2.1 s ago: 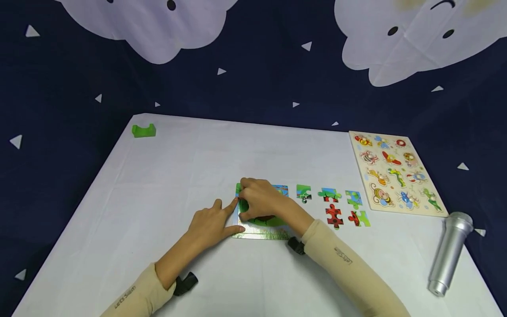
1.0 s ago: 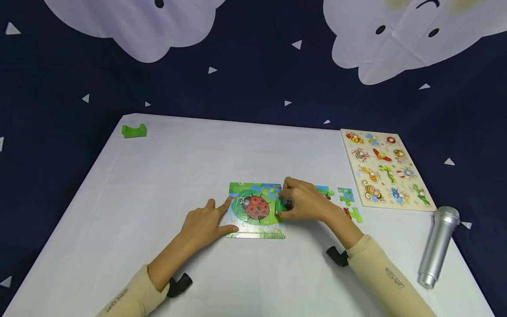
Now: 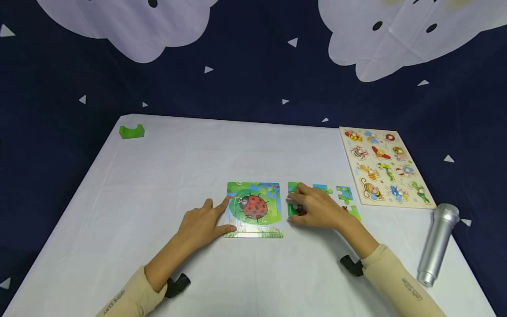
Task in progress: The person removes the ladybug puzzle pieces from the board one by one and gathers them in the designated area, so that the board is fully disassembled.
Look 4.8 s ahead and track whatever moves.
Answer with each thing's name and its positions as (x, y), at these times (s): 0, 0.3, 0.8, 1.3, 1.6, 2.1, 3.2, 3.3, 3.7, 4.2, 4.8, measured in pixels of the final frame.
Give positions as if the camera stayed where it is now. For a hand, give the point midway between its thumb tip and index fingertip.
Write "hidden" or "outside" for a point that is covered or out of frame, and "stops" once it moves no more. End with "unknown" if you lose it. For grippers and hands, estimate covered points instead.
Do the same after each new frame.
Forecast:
light green and white corner puzzle piece: (270, 224) (270, 224) (270, 224) (269, 224) (269, 223) (270, 222) (349, 235) (353, 235) (357, 234) stops
left hand: (232, 214) (235, 213) (250, 228) (249, 227) (250, 227) (250, 228) (249, 228) (249, 228) (249, 228) (248, 226) (240, 227)
right hand: (289, 210) (279, 219) (271, 222) (270, 224) (270, 224) (270, 226) (349, 237) (353, 236) (356, 235) (309, 228) (258, 226)

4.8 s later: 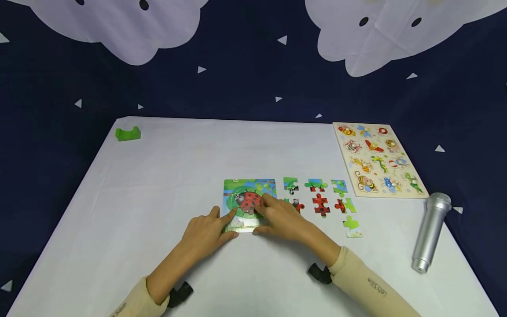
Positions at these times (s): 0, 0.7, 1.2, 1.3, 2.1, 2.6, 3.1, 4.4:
green and white edge puzzle piece: (250, 221) (250, 220) (250, 218) (250, 218) (262, 220) (308, 224) (325, 228) (328, 225)
right hand: (254, 221) (256, 223) (258, 223) (259, 222) (270, 222) (313, 228) (330, 231) (239, 219)

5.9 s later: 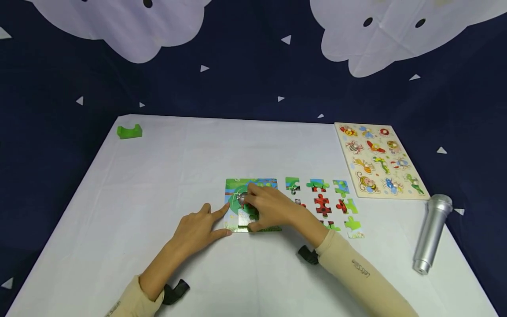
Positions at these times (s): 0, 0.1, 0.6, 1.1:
white corner puzzle piece with green leaf: (246, 216) (252, 216) (285, 216) (296, 225)
right hand: (249, 218) (255, 218) (288, 219) (299, 226)

